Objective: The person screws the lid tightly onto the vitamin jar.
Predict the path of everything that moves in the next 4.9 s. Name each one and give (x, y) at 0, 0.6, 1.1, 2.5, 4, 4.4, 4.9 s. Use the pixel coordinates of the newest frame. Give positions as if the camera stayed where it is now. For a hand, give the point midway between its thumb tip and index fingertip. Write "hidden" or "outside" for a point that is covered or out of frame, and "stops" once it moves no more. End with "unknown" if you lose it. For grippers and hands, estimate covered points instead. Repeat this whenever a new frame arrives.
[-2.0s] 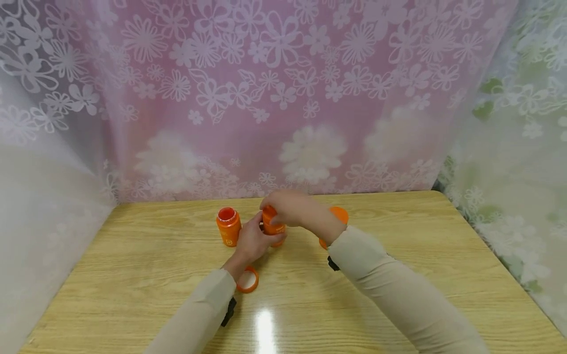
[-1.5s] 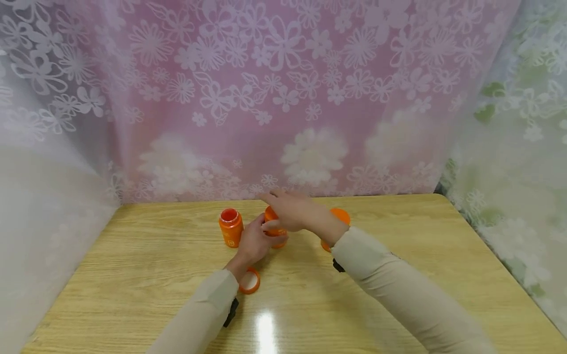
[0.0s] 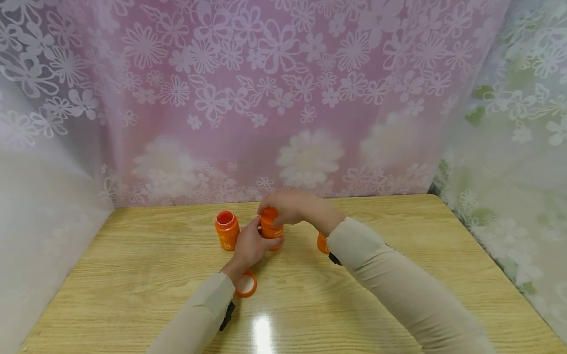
right hand: (273, 220) (267, 208) (271, 220) stops

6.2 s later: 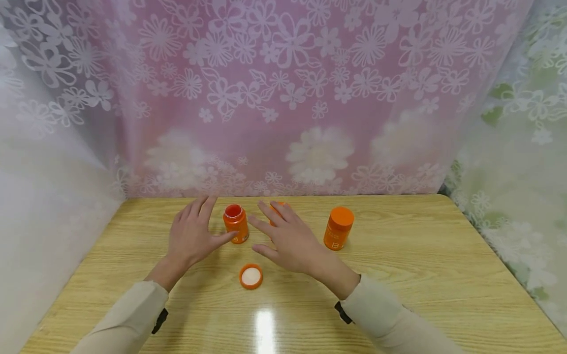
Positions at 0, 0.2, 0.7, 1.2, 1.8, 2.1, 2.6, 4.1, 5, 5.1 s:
orange jar lid: (251, 276) (251, 276) (251, 276) (250, 278) (249, 279) (248, 279) (244, 279) (236, 196) stops
left hand: (233, 214) (234, 217) (241, 219) (245, 216) (250, 219) stops

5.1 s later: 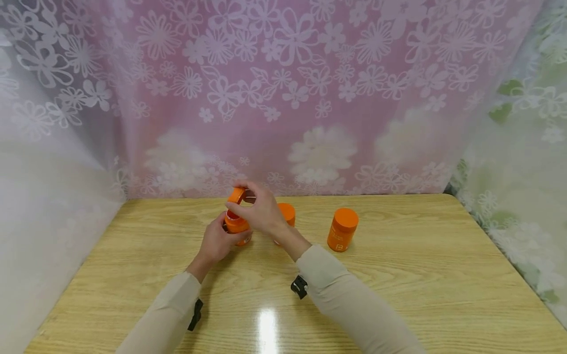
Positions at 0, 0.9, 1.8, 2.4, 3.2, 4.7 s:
orange jar lid: (237, 197) (234, 208) stops
right hand: (235, 195) (238, 213) (239, 218) (234, 215) stops

